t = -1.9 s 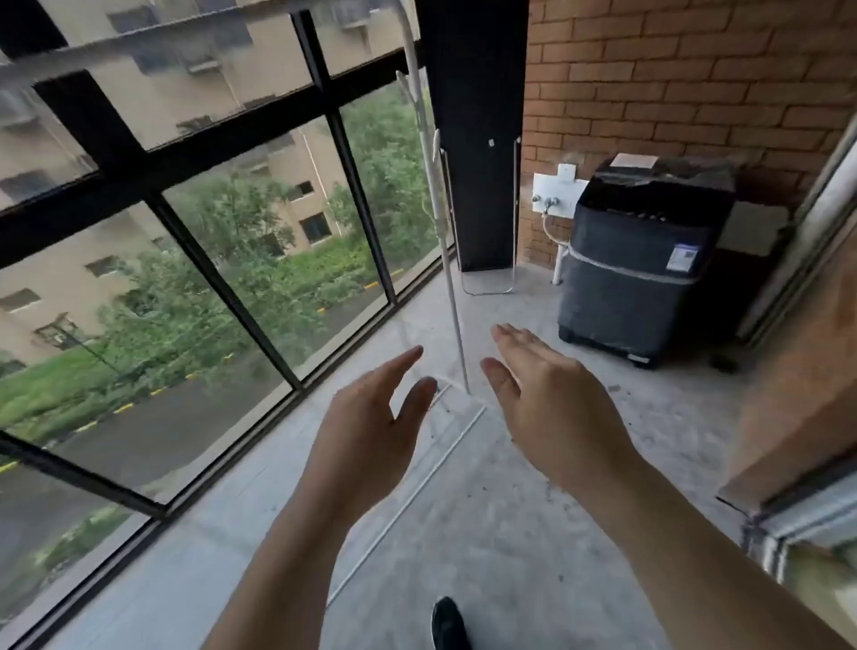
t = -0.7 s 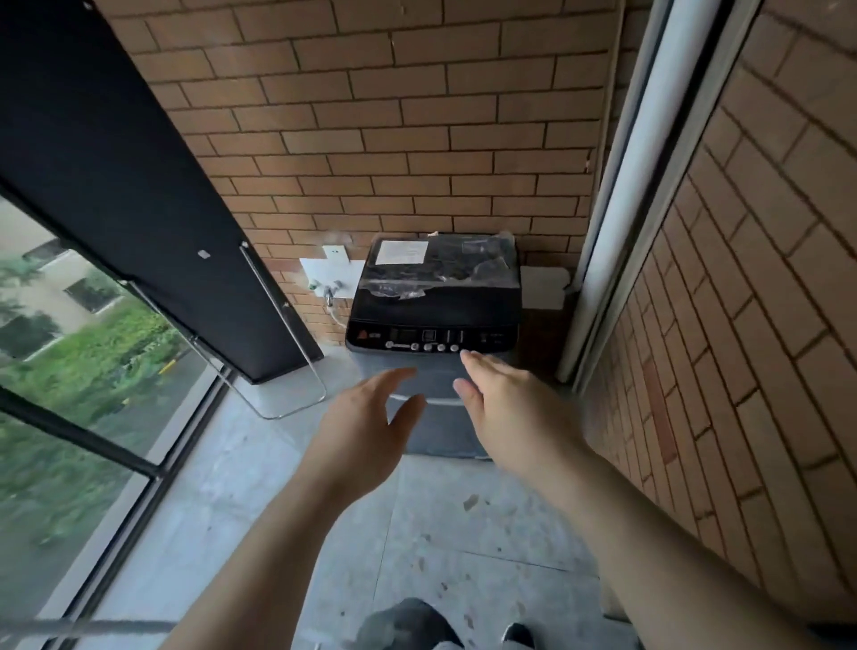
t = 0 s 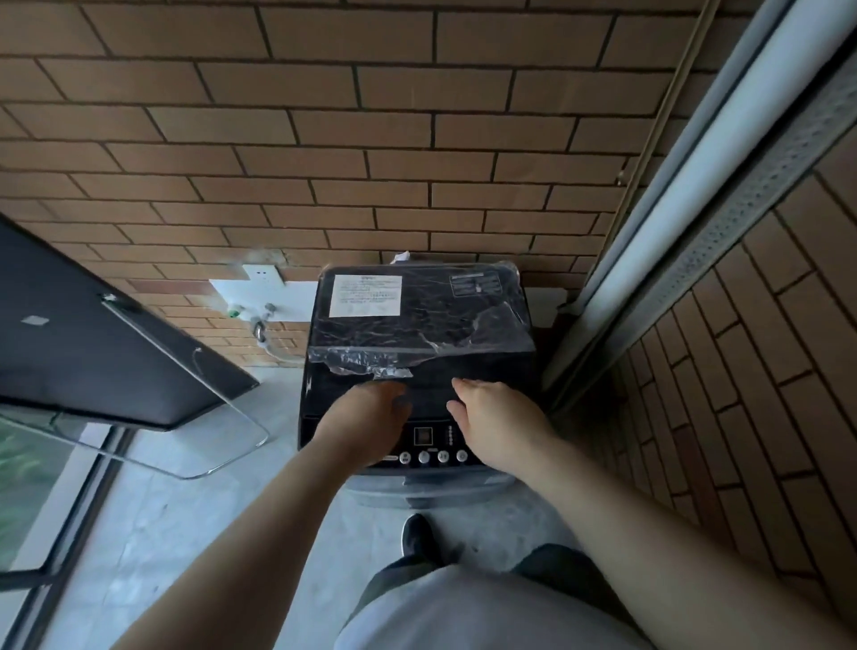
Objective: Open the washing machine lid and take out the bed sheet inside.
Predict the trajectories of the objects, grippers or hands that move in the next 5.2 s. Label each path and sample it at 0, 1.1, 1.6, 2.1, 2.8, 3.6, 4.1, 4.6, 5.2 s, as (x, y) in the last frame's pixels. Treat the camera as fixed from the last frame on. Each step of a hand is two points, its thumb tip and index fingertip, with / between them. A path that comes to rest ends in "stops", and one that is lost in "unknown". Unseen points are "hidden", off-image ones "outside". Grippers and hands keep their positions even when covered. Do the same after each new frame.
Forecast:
dark translucent washing machine lid: (420, 338) (418, 331) (418, 313) (412, 258) (414, 205) (407, 186) (398, 181) (496, 150) (496, 150)
left hand: (404, 401)/(404, 402) (380, 414)/(393, 375) (381, 369)/(389, 331) (370, 268)/(380, 249) (385, 320)/(382, 296) (370, 416)/(369, 416) (371, 408)/(371, 413) (369, 391)/(365, 403) (367, 395)/(363, 406)
right hand: (451, 401)/(456, 389) (443, 398)/(449, 386) (434, 368)/(450, 339) (438, 266)/(450, 250) (458, 247)/(458, 173) (471, 224)/(445, 152) (459, 240)/(438, 174) (431, 399)/(423, 403) (422, 400)/(425, 404)

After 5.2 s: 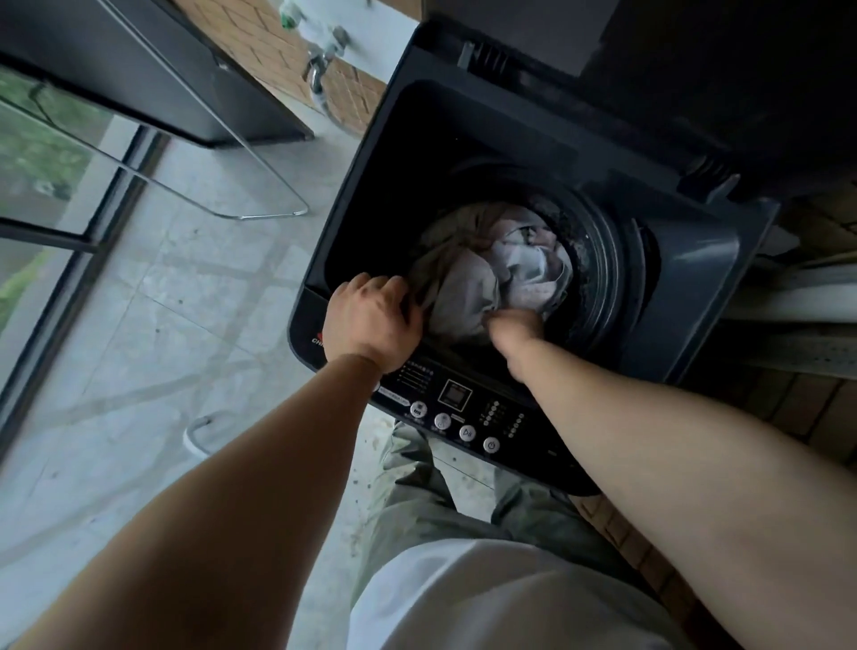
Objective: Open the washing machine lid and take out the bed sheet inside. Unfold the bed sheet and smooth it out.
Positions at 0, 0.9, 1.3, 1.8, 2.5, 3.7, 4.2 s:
white floral bed sheet: (490, 271) (553, 222) (559, 141) (630, 124) (629, 99) (695, 112) (710, 176)
left hand: (407, 300)/(395, 309) (581, 177)/(525, 198) unknown
right hand: (482, 319)/(483, 323) (702, 91)/(669, 122) outside/(855, 91) unknown

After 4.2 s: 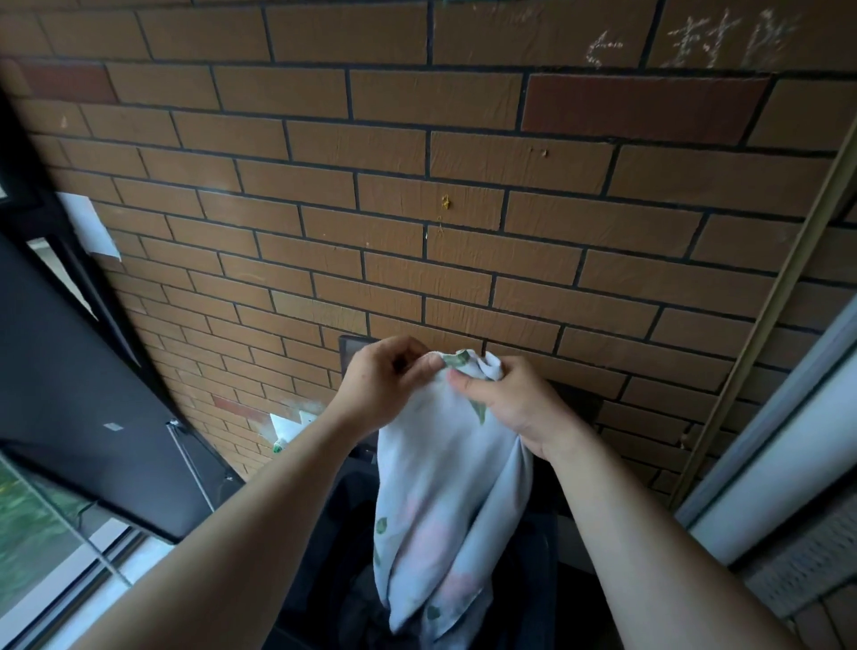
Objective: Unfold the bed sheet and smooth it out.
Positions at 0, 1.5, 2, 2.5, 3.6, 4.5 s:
white floral bed sheet: (446, 489) (489, 508) (483, 516) (449, 527) (460, 547) (461, 562)
left hand: (442, 358)/(425, 368) (440, 406)/(418, 424) (427, 450)/(405, 442) (452, 415)/(425, 405) (415, 434)/(407, 454) (428, 452)/(423, 454)
right hand: (443, 378)/(444, 378) (480, 393)/(485, 391) (482, 412)/(482, 409) (459, 432)/(457, 425) (450, 458)/(457, 435) (452, 461)/(471, 443)

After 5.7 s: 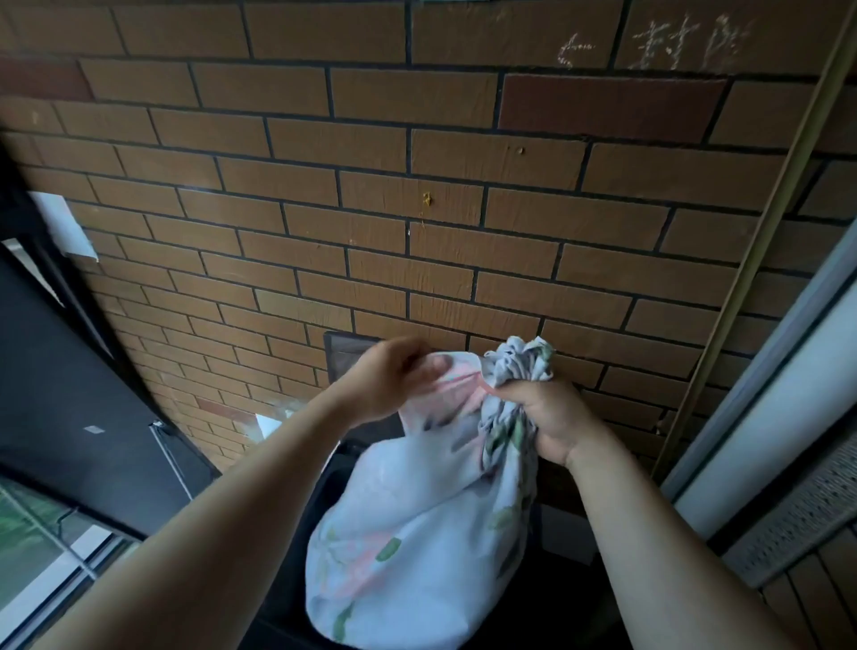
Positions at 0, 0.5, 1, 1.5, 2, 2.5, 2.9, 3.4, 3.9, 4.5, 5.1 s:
white floral bed sheet: (426, 509) (435, 502) (414, 454) (424, 421) (404, 464) (422, 514) (402, 553) outside (444, 600) (452, 646) (463, 557)
left hand: (446, 364)/(425, 377) (437, 387)/(411, 407) (480, 256)/(443, 272) (443, 321)/(414, 330) (420, 335)/(401, 327) (394, 394)/(388, 409) (398, 250)/(415, 250) (428, 292)/(428, 287) (437, 420)/(419, 409) (520, 234)/(525, 254) (441, 450)/(438, 419)
right hand: (472, 394)/(473, 382) (471, 400)/(479, 383) (447, 333)/(461, 313) (525, 251)/(515, 238) (525, 304)/(518, 281) (556, 349)/(541, 320) (513, 401)/(543, 344) (422, 476)/(414, 409) (550, 384)/(530, 336) (465, 490)/(461, 377) (548, 368)/(533, 359)

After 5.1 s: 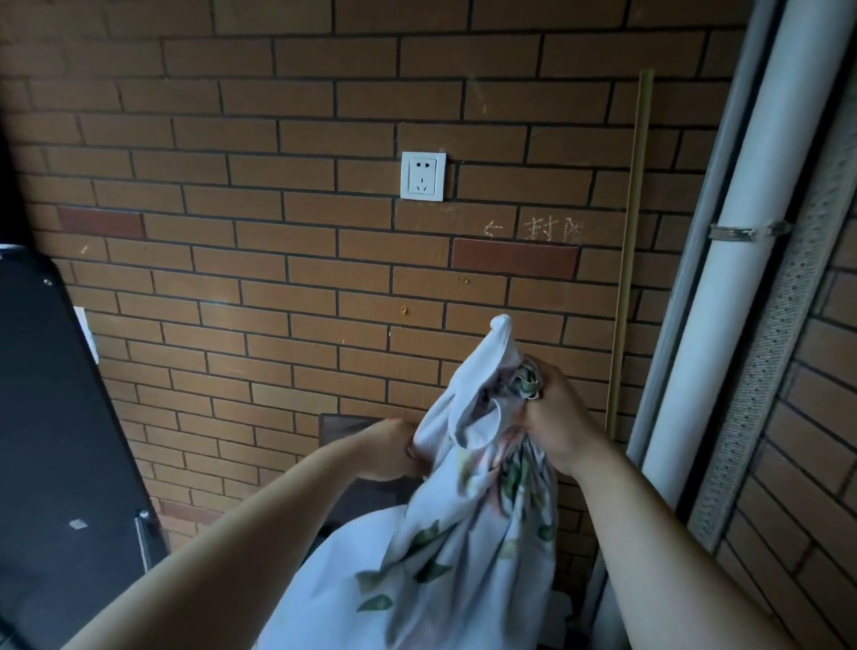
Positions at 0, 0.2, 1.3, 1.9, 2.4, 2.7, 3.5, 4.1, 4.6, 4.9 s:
white floral bed sheet: (449, 529) (457, 530) (443, 524) (464, 512) (442, 530) (439, 527) (464, 526) (446, 533) (463, 525) (454, 541)
left hand: (428, 473)/(423, 457) (415, 421)/(407, 434) (434, 413)/(434, 379) (387, 330)/(377, 360) (469, 363)/(470, 350) (453, 383)/(458, 373) (384, 415)/(380, 430) (447, 365)/(442, 340) (378, 429)/(368, 439) (436, 378)/(451, 367)
right hand: (487, 395)/(479, 388) (501, 403)/(497, 392) (491, 391)/(494, 390) (510, 423)/(531, 404) (444, 421)/(447, 392) (434, 429)/(443, 344) (514, 410)/(553, 415) (447, 422)/(456, 409) (500, 399)/(529, 395) (462, 445)/(470, 348)

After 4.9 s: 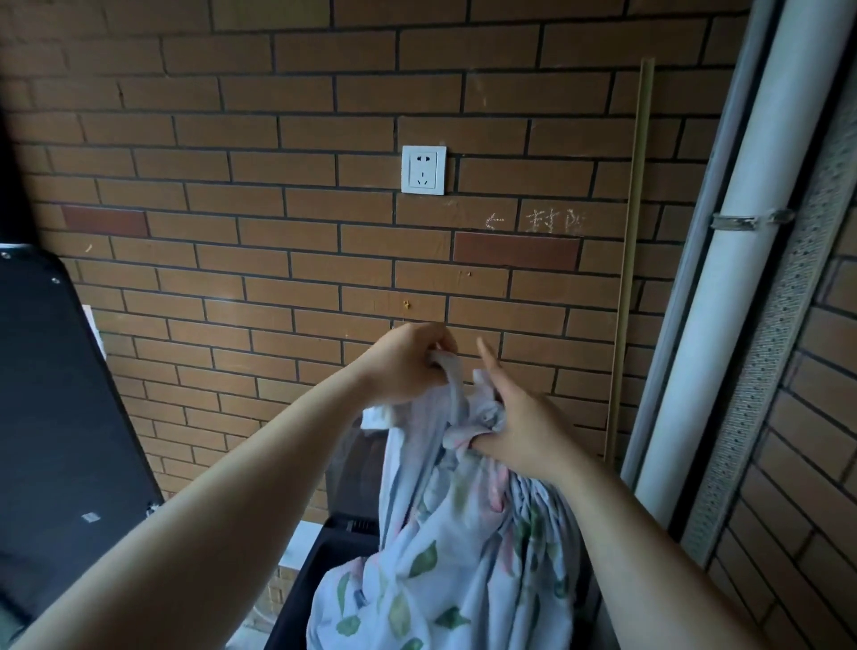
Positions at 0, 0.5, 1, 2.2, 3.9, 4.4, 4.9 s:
white floral bed sheet: (458, 529) (454, 510) (447, 447) (158, 546) outside outside (6, 598)
left hand: (439, 370)/(453, 359) (411, 360)/(396, 366) (384, 264)/(383, 292) outside (55, 561)/(71, 535) outside outside
right hand: (465, 436)/(471, 340) (480, 388)/(487, 371) (471, 291)/(468, 274) (47, 422)/(33, 438) outside outside (39, 615)/(43, 597)

